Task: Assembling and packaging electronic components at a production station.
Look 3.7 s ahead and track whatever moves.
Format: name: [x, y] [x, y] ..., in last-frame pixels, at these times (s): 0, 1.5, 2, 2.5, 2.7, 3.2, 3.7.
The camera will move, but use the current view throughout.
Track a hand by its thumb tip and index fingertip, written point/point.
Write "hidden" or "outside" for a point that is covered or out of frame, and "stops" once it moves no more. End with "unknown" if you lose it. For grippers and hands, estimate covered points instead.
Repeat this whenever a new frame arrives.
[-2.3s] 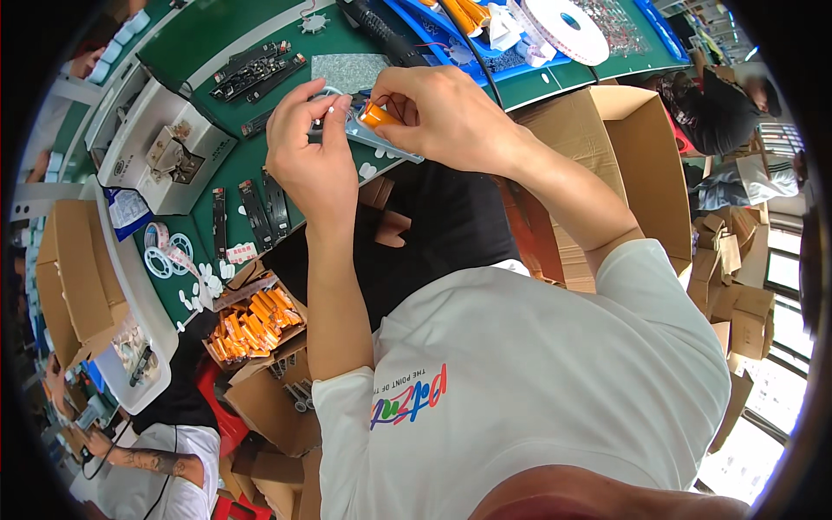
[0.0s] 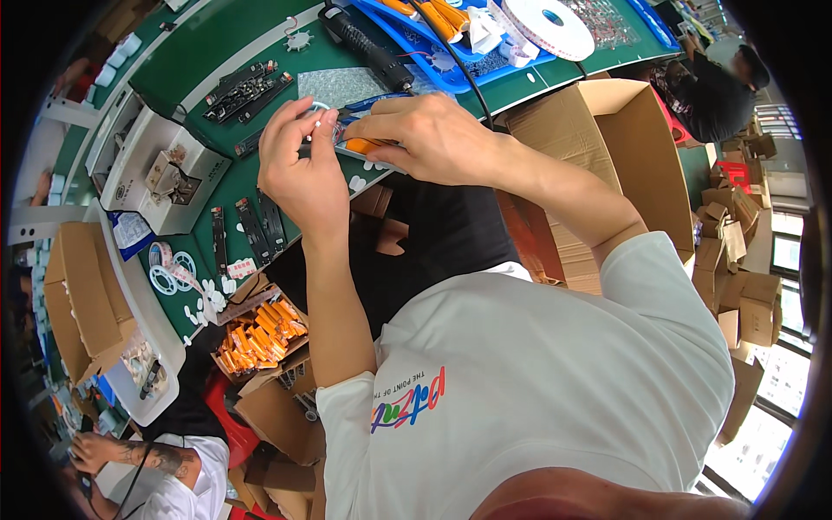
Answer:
orange cylindrical battery: [365, 146] [380, 150] [361, 151] [361, 119] [364, 121] [371, 114] [362, 105]
light blue handheld fan housing: [337, 131] [340, 127] [331, 124] [318, 82] [320, 77] [330, 61] [319, 50]
left hand: [332, 118]/[326, 119] [334, 114]/[329, 115] [325, 110]/[311, 96] [346, 128]/[341, 103] [351, 118]/[340, 94] [351, 106]/[348, 90] [317, 107]/[348, 69]
right hand: [382, 150]/[358, 134] [371, 139]/[376, 135] [372, 163]/[372, 154] [373, 139]/[366, 139] [380, 141]/[371, 140] [387, 127]/[369, 126] [383, 128]/[360, 124]

